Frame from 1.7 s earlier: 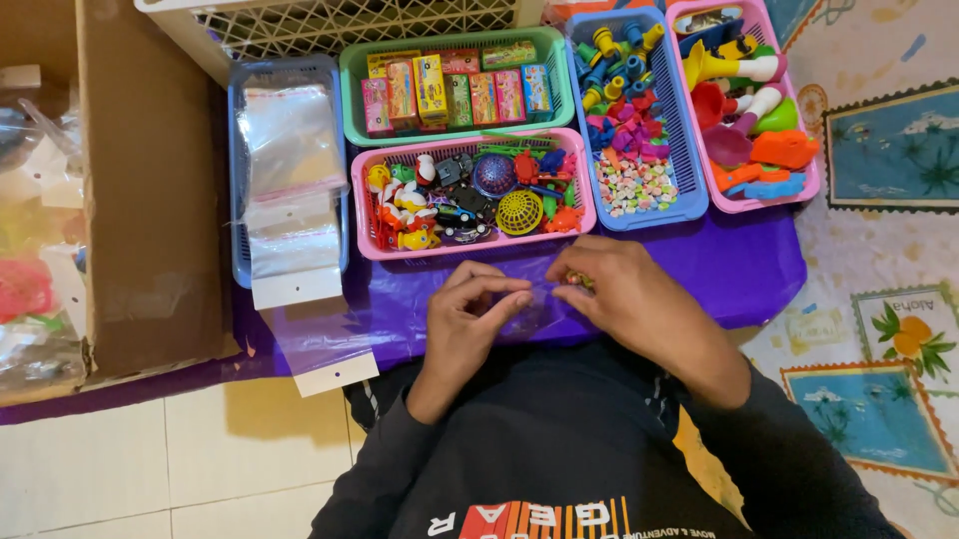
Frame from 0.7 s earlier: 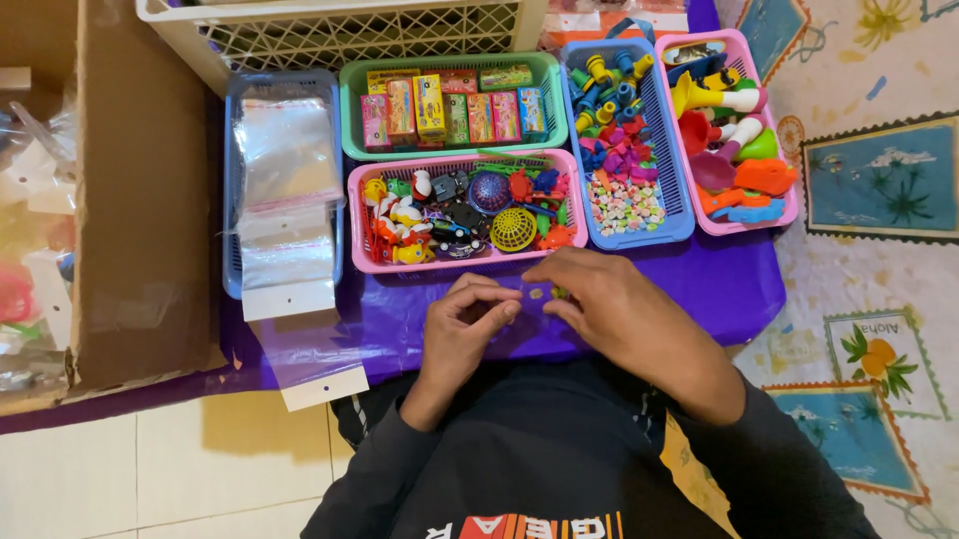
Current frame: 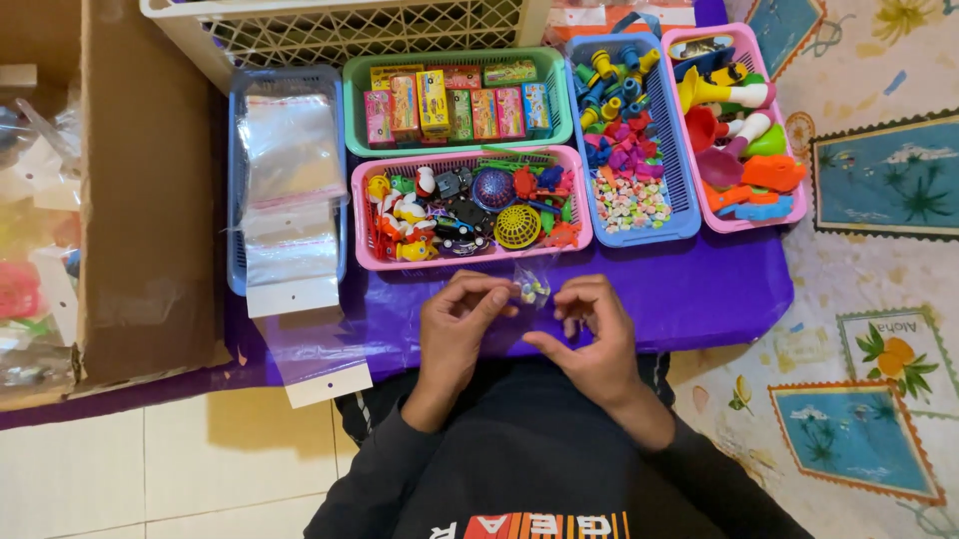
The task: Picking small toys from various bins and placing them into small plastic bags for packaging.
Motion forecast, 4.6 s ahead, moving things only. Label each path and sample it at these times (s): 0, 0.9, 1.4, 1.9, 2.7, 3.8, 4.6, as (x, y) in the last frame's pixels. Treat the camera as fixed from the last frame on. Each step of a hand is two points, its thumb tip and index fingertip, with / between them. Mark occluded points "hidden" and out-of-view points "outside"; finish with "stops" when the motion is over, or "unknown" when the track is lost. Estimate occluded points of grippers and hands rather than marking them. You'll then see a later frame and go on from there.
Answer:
small clear plastic bag: (533, 284) (551, 301) (534, 290) (548, 299) (624, 314) (603, 322) (598, 324)
bunch of tiny pastel beads: (533, 292) (539, 309) (522, 309) (532, 329) (602, 340) (593, 349) (590, 350)
left hand: (508, 289)/(508, 280) (524, 308)/(521, 270) (505, 303)/(494, 267) (512, 302)/(512, 267) (592, 324)/(603, 299) (581, 335)/(588, 286) (577, 336)/(585, 289)
right hand: (524, 334)/(561, 302) (584, 290)/(584, 292) (541, 298)/(541, 292) (580, 297)/(578, 288) (659, 314)/(684, 293) (595, 275)/(592, 274) (593, 266)/(593, 268)

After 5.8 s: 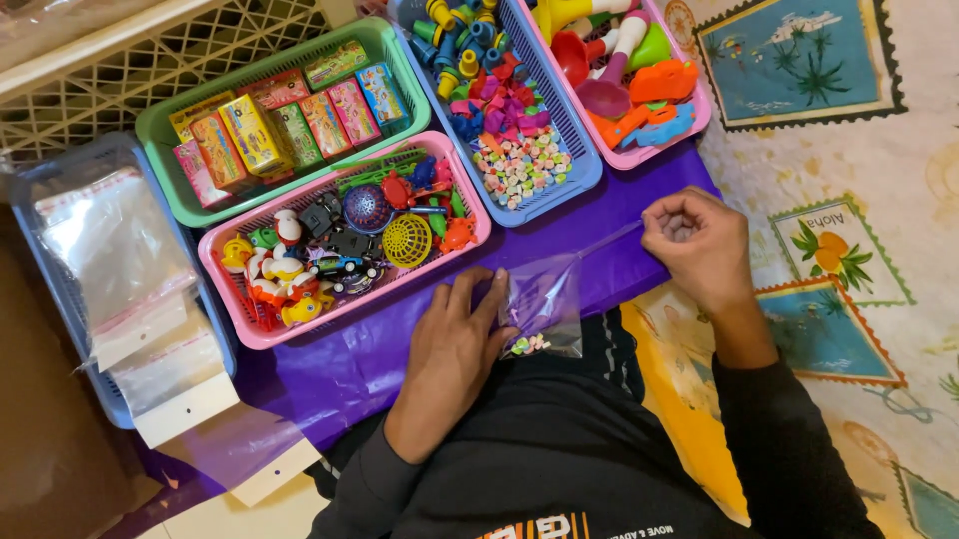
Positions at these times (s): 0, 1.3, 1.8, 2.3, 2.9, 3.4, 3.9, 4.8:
thin clear adhesive backing strip: (611, 240) (441, 32) outside outside outside outside outside outside
right hand: (647, 223)/(648, 217) (441, 21)/(452, 34) outside outside outside outside outside outside

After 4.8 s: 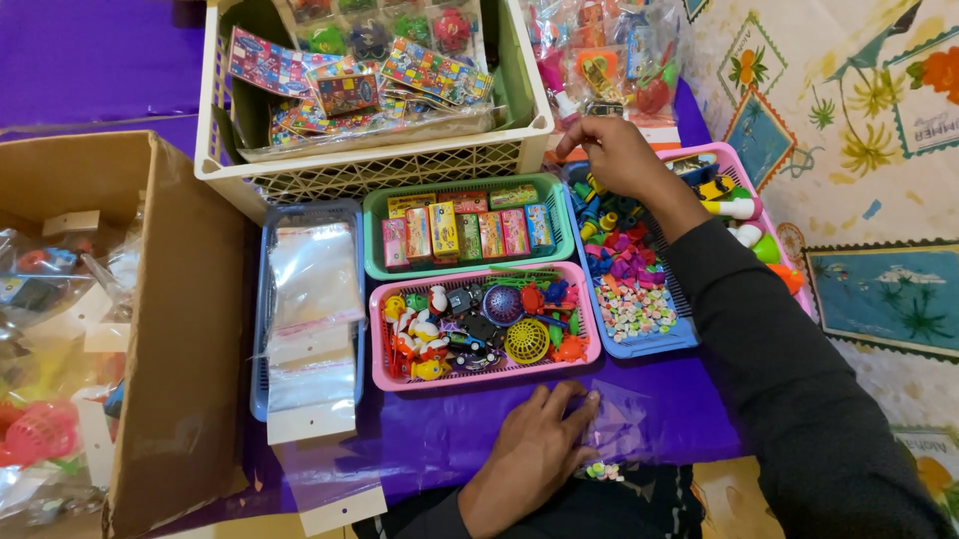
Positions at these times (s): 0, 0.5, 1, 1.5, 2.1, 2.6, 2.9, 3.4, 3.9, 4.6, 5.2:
right hand: (591, 142)/(563, 156) (599, 146)/(577, 133) (583, 158)/(584, 137) (604, 153)/(593, 146) (577, 166)/(572, 161) (557, 137)/(558, 133) (567, 144)/(565, 142) (565, 140)/(562, 138) (565, 153)/(562, 154) (606, 163)/(575, 154) (573, 150)/(578, 150)

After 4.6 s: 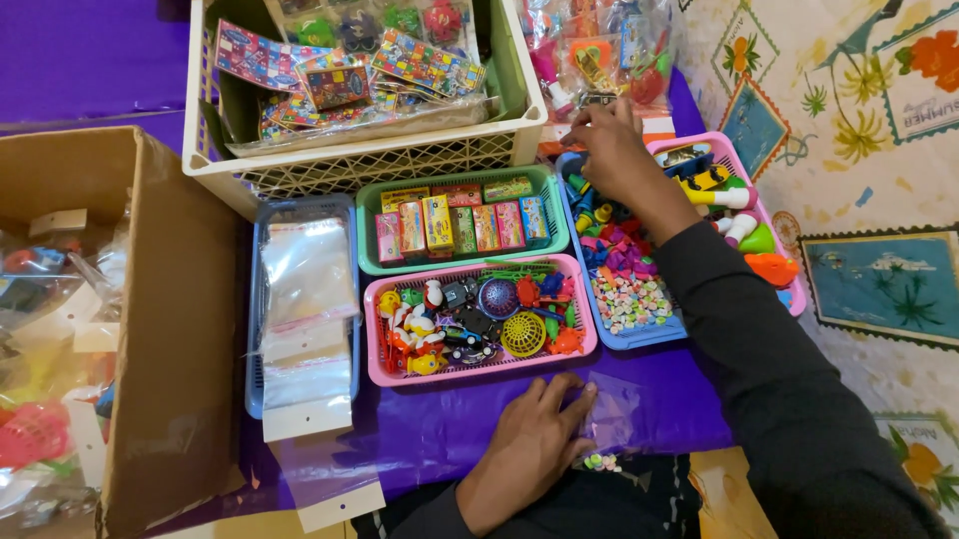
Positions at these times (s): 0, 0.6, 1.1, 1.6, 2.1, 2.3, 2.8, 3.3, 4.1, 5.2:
left hand: (594, 444)/(594, 385) (594, 443)/(594, 386) (592, 444)/(594, 386) (592, 443)/(595, 385) (592, 444)/(595, 387) (592, 444)/(593, 386) (595, 445)/(596, 388) (595, 444)/(596, 386) (605, 441)/(600, 390) (603, 396)/(606, 360)
right hand: (601, 154)/(570, 144) (567, 141)/(572, 140) (593, 130)/(558, 121) (590, 154)/(548, 148) (584, 156)/(541, 157) (578, 155)/(557, 162) (605, 160)/(592, 183) (659, 160)/(643, 87) (667, 395)/(664, 374) (653, 385)/(654, 378)

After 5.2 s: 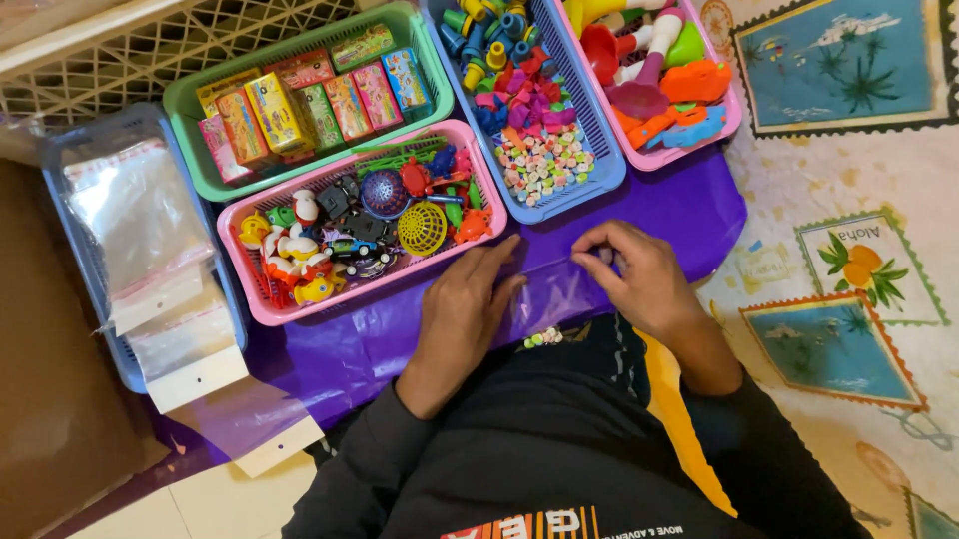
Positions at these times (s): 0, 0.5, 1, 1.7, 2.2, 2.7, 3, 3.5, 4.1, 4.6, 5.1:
left hand: (523, 280)/(519, 239) (521, 277)/(520, 245) (513, 271)/(517, 249) (517, 275)/(515, 250) (509, 275)/(514, 256) (505, 272)/(517, 272) (507, 277)/(515, 278) (512, 286)/(511, 292) (515, 297)/(511, 300) (515, 300)/(509, 297) (502, 310)/(514, 295)
right hand: (580, 254)/(580, 247) (576, 276)/(571, 249) (578, 267)/(564, 250) (569, 261)/(560, 247) (571, 255)/(562, 250) (572, 253)/(563, 252) (573, 259)/(562, 259) (578, 271)/(567, 269) (582, 276)/(571, 273) (582, 275)/(572, 272) (593, 272)/(572, 269)

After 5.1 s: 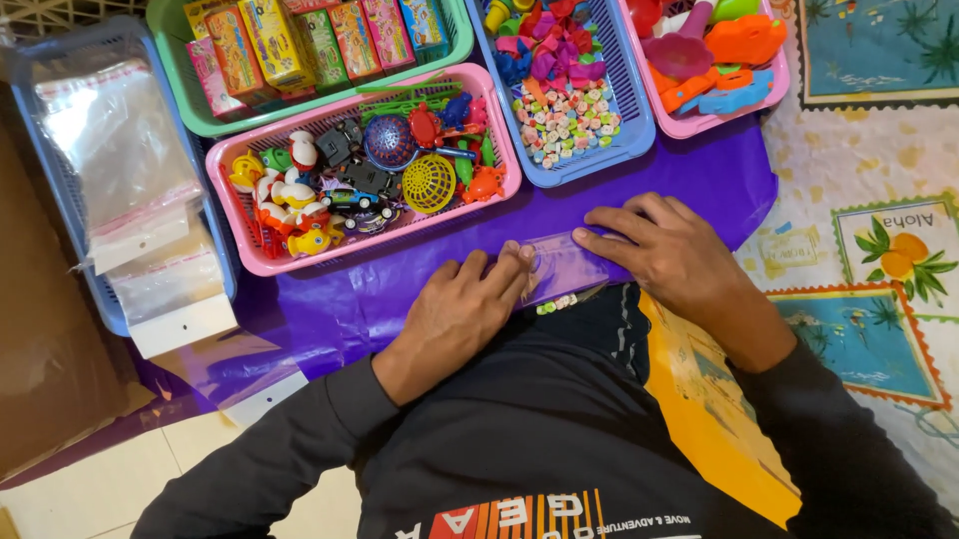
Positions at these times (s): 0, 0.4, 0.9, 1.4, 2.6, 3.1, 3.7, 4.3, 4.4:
small clear plastic bag: (563, 271) (564, 269) (562, 268) (562, 268) (514, 265) (468, 271) (411, 302) (112, 446) (30, 457)
bunch of tiny pastel beads: (556, 304) (555, 303) (557, 301) (556, 303) (513, 285) (470, 293) (410, 316) (129, 469) (37, 463)
left hand: (509, 278)/(523, 262) (509, 286)/(525, 263) (511, 289)/(532, 259) (491, 292)/(518, 259) (470, 247)/(487, 235) (421, 258)/(432, 252) (378, 286)/(385, 278) (86, 472)/outside outside
right hand: (610, 244)/(587, 239) (642, 244)/(580, 233) (632, 252)/(559, 247) (654, 238)/(588, 244) (535, 234)/(529, 236) (517, 239)/(510, 239) (437, 314)/(432, 301) (197, 450)/(176, 427) (70, 456)/(39, 436)

